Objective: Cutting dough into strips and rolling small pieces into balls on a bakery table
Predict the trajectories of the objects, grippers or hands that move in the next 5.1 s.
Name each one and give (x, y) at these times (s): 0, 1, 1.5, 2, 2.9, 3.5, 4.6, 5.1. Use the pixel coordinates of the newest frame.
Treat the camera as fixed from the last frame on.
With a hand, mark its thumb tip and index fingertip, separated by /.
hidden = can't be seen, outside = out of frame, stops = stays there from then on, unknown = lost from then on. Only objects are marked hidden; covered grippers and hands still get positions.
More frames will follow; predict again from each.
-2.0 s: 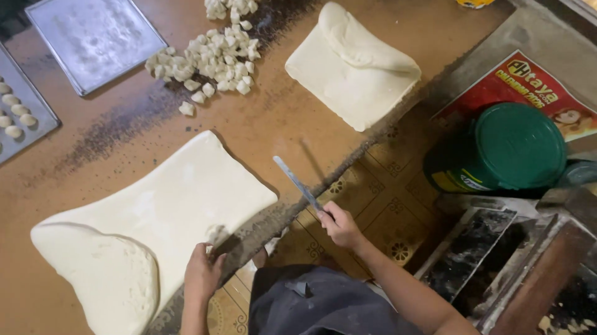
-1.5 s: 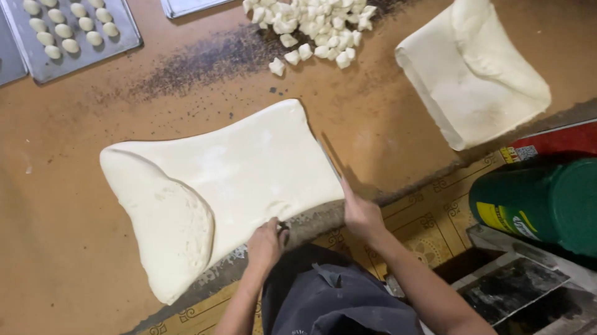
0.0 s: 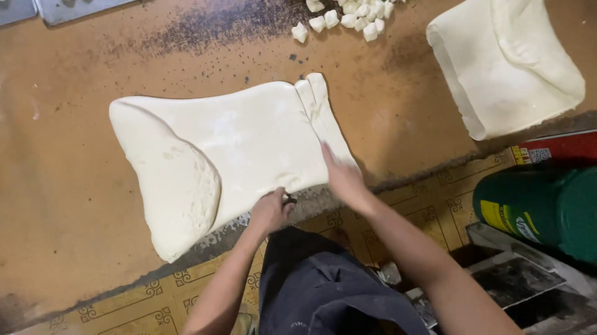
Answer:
long kitchen knife: (315, 132) (315, 158) (287, 121) (306, 176) (285, 146) (294, 178) (236, 145) (236, 145)
long dough strip: hidden hidden hidden hidden hidden (277, 148) (277, 145) (375, 137)
small scrap of dough: (285, 197) (258, 194) (260, 200) (255, 200) (214, 189) (273, 213) hidden hidden
left hand: (291, 206)/(285, 197) (263, 200)/(259, 195) (264, 205)/(260, 201) (262, 206)/(258, 197) (224, 192)/(225, 187) (282, 221)/(279, 213) (271, 169)/(267, 158) (319, 159)/(307, 139)
right hand: (333, 175)/(322, 145) (336, 200)/(321, 168) (301, 163)/(289, 131) (328, 220)/(314, 187) (302, 186)/(289, 156) (316, 217)/(303, 187) (246, 112)/(251, 100) (429, 124)/(454, 128)

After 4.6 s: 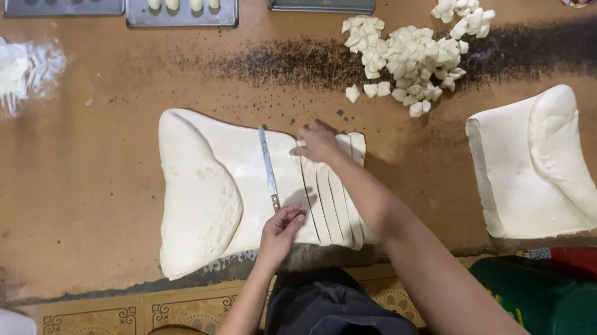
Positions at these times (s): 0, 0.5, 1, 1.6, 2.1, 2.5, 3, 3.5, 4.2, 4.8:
long dough strip: (314, 195) (420, 227) (436, 240) (387, 213) (399, 218) (388, 217) (370, 209) (367, 210) (372, 212) (366, 209)
handful of small dough pieces: hidden hidden hidden hidden (415, 172) (387, 155) stops
left hand: (303, 217)/(301, 205) (353, 223)/(347, 201) (465, 254)/(458, 234) (441, 210)/(436, 200) (454, 231)/(454, 222) (430, 212)/(419, 225) (421, 194)/(433, 181) (426, 218)/(443, 164) (411, 193)/(427, 181) (411, 197)/(429, 184)
right hand: (291, 154)/(297, 143) (480, 238)/(503, 249) (464, 284)/(467, 281) (456, 210)/(457, 199) (439, 216)/(431, 180) (432, 200)/(438, 199) (426, 195)/(420, 187) (420, 201)/(418, 199) (422, 196)/(416, 187) (411, 194)/(406, 182)

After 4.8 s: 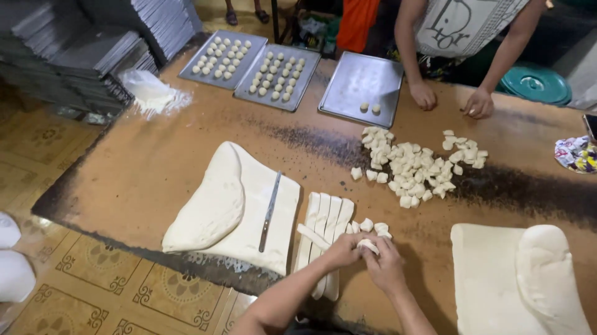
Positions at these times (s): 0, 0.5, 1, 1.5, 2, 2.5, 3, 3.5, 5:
long dough strip: (322, 242) (321, 241) (316, 237) (354, 247) (373, 275) (369, 254) (367, 252) (367, 257) (398, 273)
left hand: (364, 250)/(380, 241) (355, 257)/(372, 220) (345, 255)/(366, 226) (364, 255)/(374, 243) (376, 272)/(383, 277) (371, 265)/(371, 265) (366, 253)/(382, 235) (356, 266)/(379, 229) (396, 288)/(392, 288)
right hand: (365, 248)/(364, 238) (363, 253)/(361, 239) (348, 249)/(352, 240) (367, 247)/(377, 229) (377, 246)/(384, 252) (365, 246)/(372, 242) (367, 250)/(366, 243) (362, 264)/(369, 260) (388, 272)/(394, 268)

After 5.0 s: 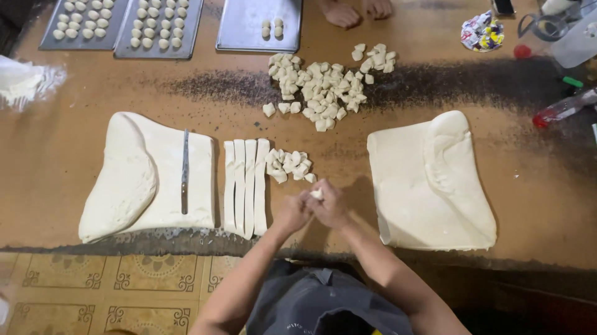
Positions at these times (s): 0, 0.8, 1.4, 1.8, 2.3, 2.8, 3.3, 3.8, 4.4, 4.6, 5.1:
long dough strip: (316, 195) (305, 207) hidden hidden hidden hidden hidden hidden hidden hidden hidden
long dough strip: (261, 186) (261, 186) (261, 186) (261, 186) (260, 183) (344, 175) (286, 201) (281, 189) (285, 207) (276, 208) (271, 203)
handful of small dough pieces: (289, 165) (289, 165) (331, 118) (365, 56) stops
handful of small dough pieces: hidden hidden hidden hidden hidden hidden hidden hidden (332, 172) (297, 151) (297, 151)
left hand: (318, 209)/(315, 210) (308, 214)/(314, 214) (310, 112)/(318, 96) (278, 155)/(291, 146) (277, 140)/(262, 92) (278, 179)/(280, 178) (336, 211)/(339, 189) (303, 177)/(312, 160) (334, 206)/(335, 204) (312, 201)/(320, 163) (311, 197)/(316, 184)
right hand: (306, 197)/(311, 192) (306, 185)/(317, 183) (316, 98)/(323, 89) (292, 143)/(290, 146) (271, 175)/(268, 174) (392, 172)/(408, 167) (316, 197)/(323, 197) (303, 169)/(298, 160) (322, 189)/(334, 175) (303, 195)/(313, 193) (315, 193)/(323, 172)

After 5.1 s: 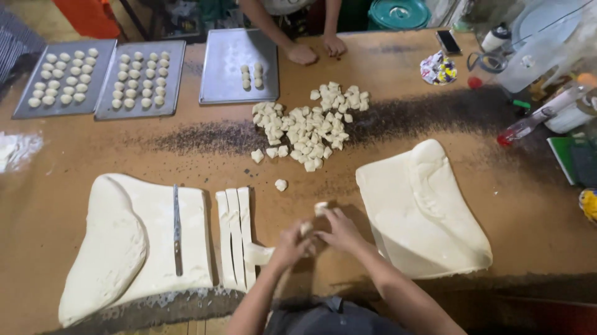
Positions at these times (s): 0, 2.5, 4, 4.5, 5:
long dough strip: (272, 252) hidden (311, 251) (307, 239) (299, 232)
right hand: (315, 235)/(319, 212) (306, 228)/(306, 219) (309, 228)/(315, 216) (302, 221)/(312, 219) (293, 224)/(294, 218)

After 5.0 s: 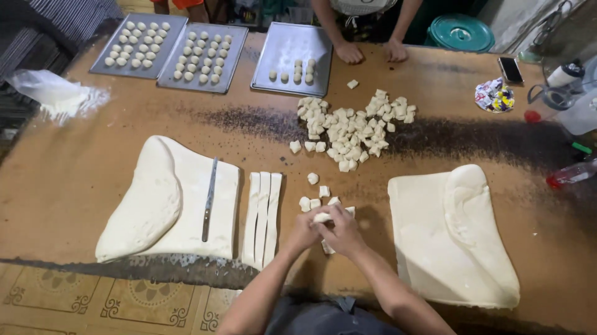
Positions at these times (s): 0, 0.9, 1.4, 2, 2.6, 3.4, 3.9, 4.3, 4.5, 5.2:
long dough strip: (325, 228) (326, 238) (299, 233) (332, 251) (332, 248) (321, 216) (321, 231) (313, 220) (327, 224) hidden
left hand: (324, 227)/(333, 218) (334, 241)/(333, 227) (276, 192)/(272, 183) (332, 246)/(329, 247) (334, 244)/(329, 251) (323, 233)/(328, 210) (320, 237)/(315, 239) (307, 226)/(323, 198) (323, 231)/(326, 227) (315, 195)/(319, 175)
right hand: (319, 220)/(321, 214) (332, 225)/(345, 210) (326, 261)/(316, 238) (333, 218)/(344, 215) (328, 219)/(340, 218) (319, 229)/(328, 201) (319, 217)/(327, 218) (304, 223)/(308, 209) (317, 216)/(323, 215) (322, 205)/(325, 168)

